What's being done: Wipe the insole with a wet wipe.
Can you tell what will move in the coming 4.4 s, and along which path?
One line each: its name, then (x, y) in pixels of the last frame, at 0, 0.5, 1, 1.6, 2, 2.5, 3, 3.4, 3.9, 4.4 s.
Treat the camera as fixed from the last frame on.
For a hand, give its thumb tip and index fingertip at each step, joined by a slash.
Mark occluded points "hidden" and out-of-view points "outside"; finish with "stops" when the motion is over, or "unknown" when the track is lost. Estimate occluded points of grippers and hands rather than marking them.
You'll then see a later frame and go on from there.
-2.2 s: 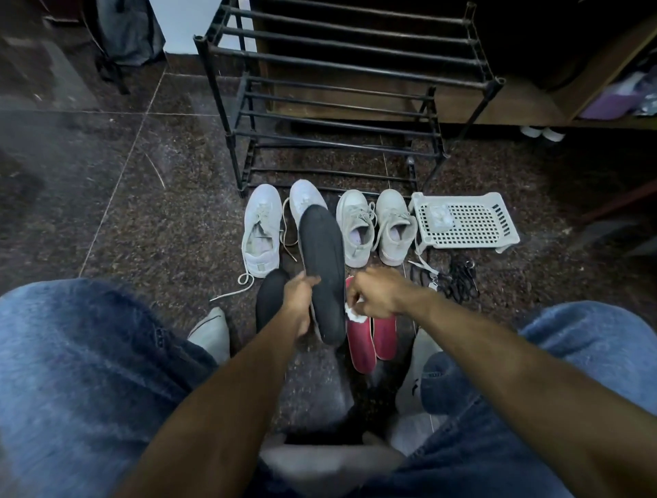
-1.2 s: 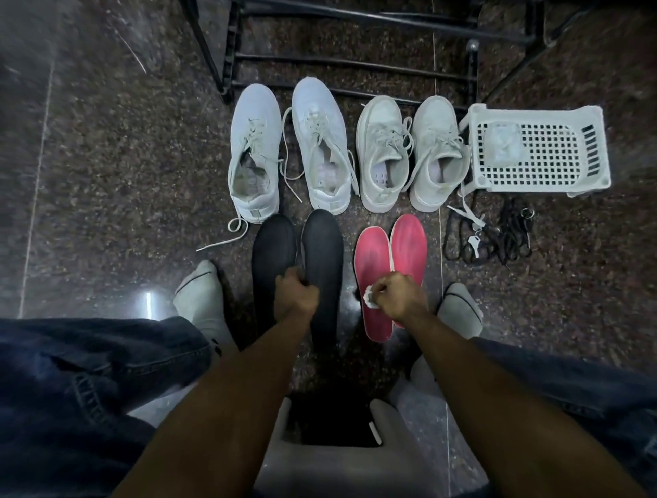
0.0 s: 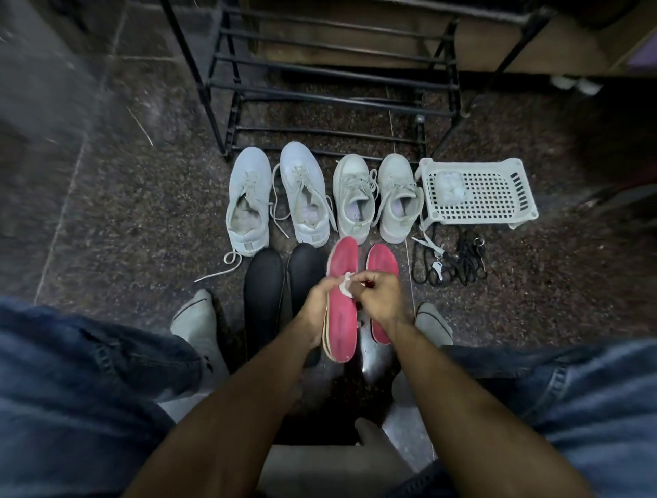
pink insole: (342, 303) (322, 257) (319, 278) (317, 293) (322, 296) (323, 283) (331, 291) (324, 274) stops
white wet wipe: (347, 285) (315, 297) (321, 244) (329, 210) (316, 256) (314, 280) (311, 247) (315, 228) (328, 210) (325, 233)
left hand: (353, 282)/(364, 288) (306, 230)/(347, 245) (307, 222)/(346, 228) (317, 225)/(350, 226) (323, 230)/(351, 235) (312, 216)/(346, 227) (321, 223)/(350, 231) (313, 205)/(352, 213) (317, 214)/(348, 215) (309, 212)/(345, 215)
right hand: (346, 286)/(345, 281) (315, 295)/(307, 291) (327, 241)/(323, 228) (331, 204)/(332, 201) (318, 248)/(323, 254) (316, 274)/(318, 276) (314, 245)/(318, 248) (321, 223)/(320, 225) (334, 201)/(336, 196) (335, 227)/(322, 197)

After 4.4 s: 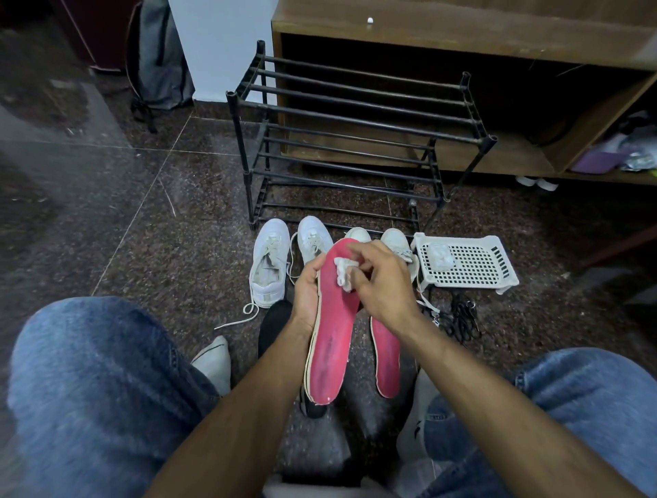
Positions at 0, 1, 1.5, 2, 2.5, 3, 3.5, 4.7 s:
pink insole: (334, 321) (338, 324) (338, 324) (343, 331) (350, 317) (341, 322) (342, 320) (338, 282)
white wet wipe: (344, 272) (349, 270) (331, 276) (345, 255) (345, 266) (338, 261) (338, 276) (339, 273)
right hand: (351, 267)/(343, 246) (334, 275)/(349, 266) (337, 287)/(328, 278) (358, 259)/(351, 259) (356, 266)/(348, 266) (342, 265)/(337, 270) (344, 275)/(344, 285) (343, 279)/(339, 269)

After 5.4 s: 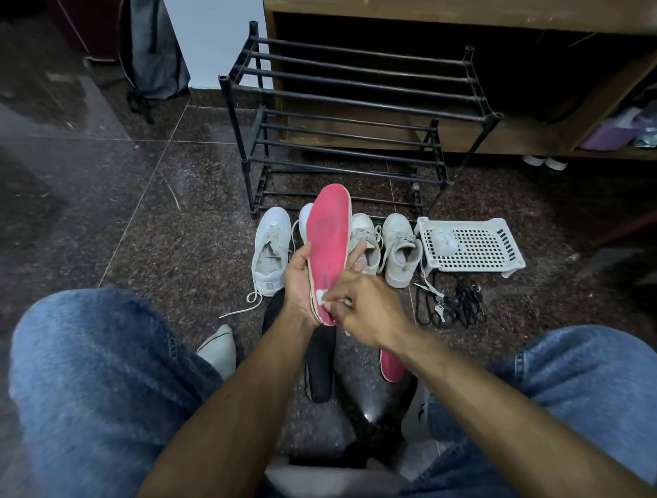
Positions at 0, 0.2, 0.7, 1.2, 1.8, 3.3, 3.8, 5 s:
pink insole: (328, 254) (345, 250) (344, 244) (342, 218) (355, 238) (354, 240) (353, 246) (352, 253)
white wet wipe: (322, 297) (335, 267) (332, 280) (325, 280) (344, 249) (346, 261) (348, 265) (344, 289)
left hand: (317, 246)/(351, 243) (332, 247)/(364, 251) (328, 238)/(358, 249) (327, 243)/(359, 246) (344, 261)/(365, 260) (346, 258)/(368, 256) (340, 262)/(363, 259) (339, 264)/(362, 263)
right hand: (326, 301)/(320, 300) (344, 269)/(340, 275) (335, 284)/(328, 279) (334, 284)/(324, 281) (350, 248)/(348, 248) (349, 260)/(344, 256) (351, 265)/(345, 264) (350, 291)/(345, 291)

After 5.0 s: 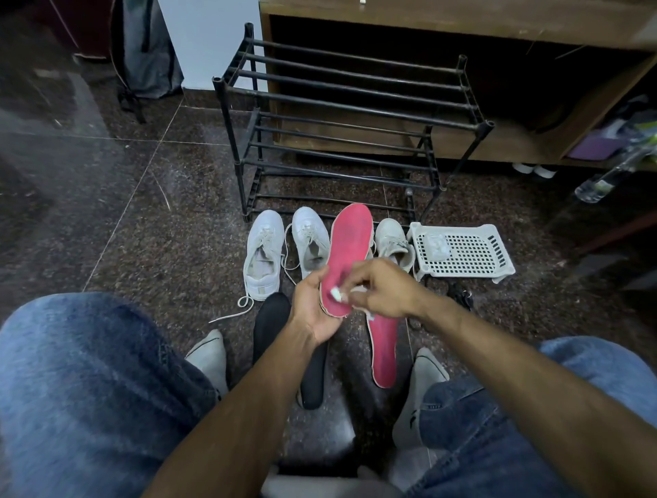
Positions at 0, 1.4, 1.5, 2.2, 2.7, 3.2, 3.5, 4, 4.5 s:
pink insole: (346, 259) (333, 279) (330, 280) (347, 307) (348, 305) (346, 304) (341, 299) (321, 271) (340, 263)
white wet wipe: (338, 295) (336, 298) (331, 304) (350, 272) (360, 259) (353, 264) (339, 282) (340, 289) (338, 291)
left hand: (333, 270)/(356, 268) (323, 255)/(352, 263) (324, 258)/(353, 266) (355, 283)/(369, 281) (351, 271)/(370, 277) (346, 269)/(367, 274) (337, 258)/(364, 265) (329, 249)/(349, 260) (331, 273)/(355, 272)
right hand: (344, 297)/(339, 297) (338, 300)/(332, 296) (336, 303)/(327, 301) (354, 269)/(350, 271) (366, 255)/(360, 261) (356, 260)/(353, 267) (339, 278)/(342, 285) (337, 281)/(339, 289) (338, 297)/(333, 285)

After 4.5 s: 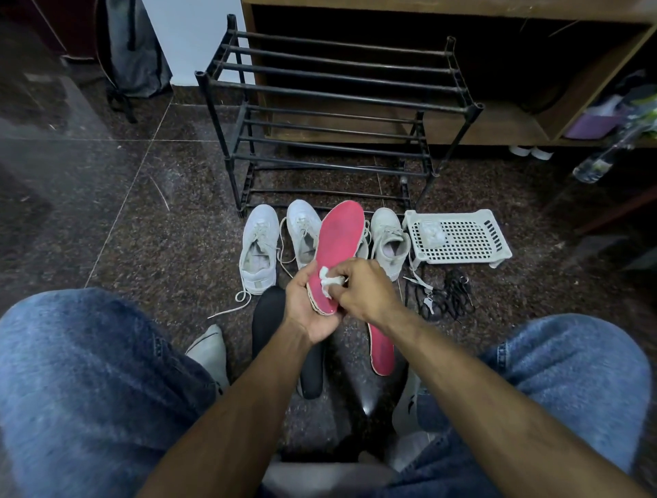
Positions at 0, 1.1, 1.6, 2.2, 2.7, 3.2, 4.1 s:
pink insole: (336, 255) (338, 338) (348, 355) stops
pink insole: (381, 347) (381, 347) (378, 342) (331, 311) (341, 299) (336, 327) (333, 324)
white wet wipe: (328, 281) (383, 327) (374, 326) (335, 302) (338, 266) (328, 293) (325, 280)
left hand: (321, 264)/(345, 262) (335, 347)/(337, 340) (336, 338)/(342, 332) (321, 274)/(354, 288) (335, 268)/(366, 281) (325, 253)/(365, 272) (322, 250)/(362, 270)
right hand: (328, 287)/(324, 276) (380, 333)/(384, 332) (370, 330)/(374, 329) (339, 308)/(336, 301) (344, 264)/(338, 260) (331, 293)/(323, 286) (331, 279)/(324, 273)

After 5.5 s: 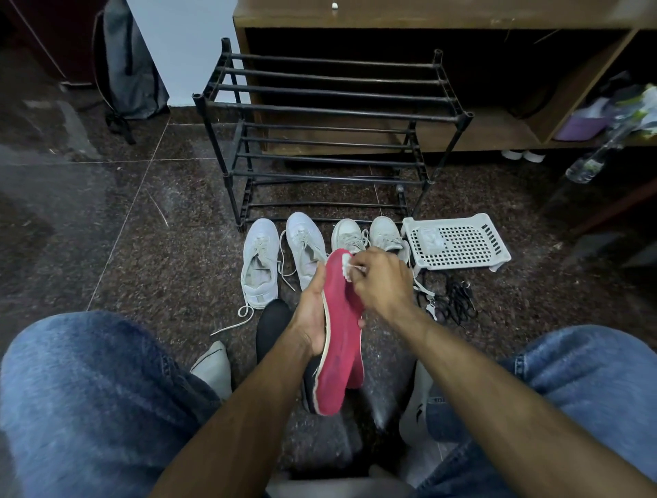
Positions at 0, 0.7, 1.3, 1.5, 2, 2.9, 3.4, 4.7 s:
pink insole: (342, 331) (336, 332) (332, 338) (338, 331) (332, 332) (332, 310) (335, 315) (329, 278)
white wet wipe: (348, 267) (344, 269) (342, 277) (353, 262) (336, 270) (346, 274) (339, 288) (334, 290)
left hand: (328, 261)/(370, 283) (333, 263)/(373, 291) (330, 265)/(374, 299) (330, 266)/(372, 292) (321, 261)/(369, 285) (320, 251)/(351, 263) (321, 263)/(351, 269) (327, 272)/(357, 279)
right hand: (350, 265)/(349, 259) (344, 267)/(338, 263) (344, 280)/(340, 274) (354, 263)/(351, 258) (343, 269)/(339, 264) (346, 273)/(346, 270) (339, 287)/(337, 286) (334, 289)/(330, 286)

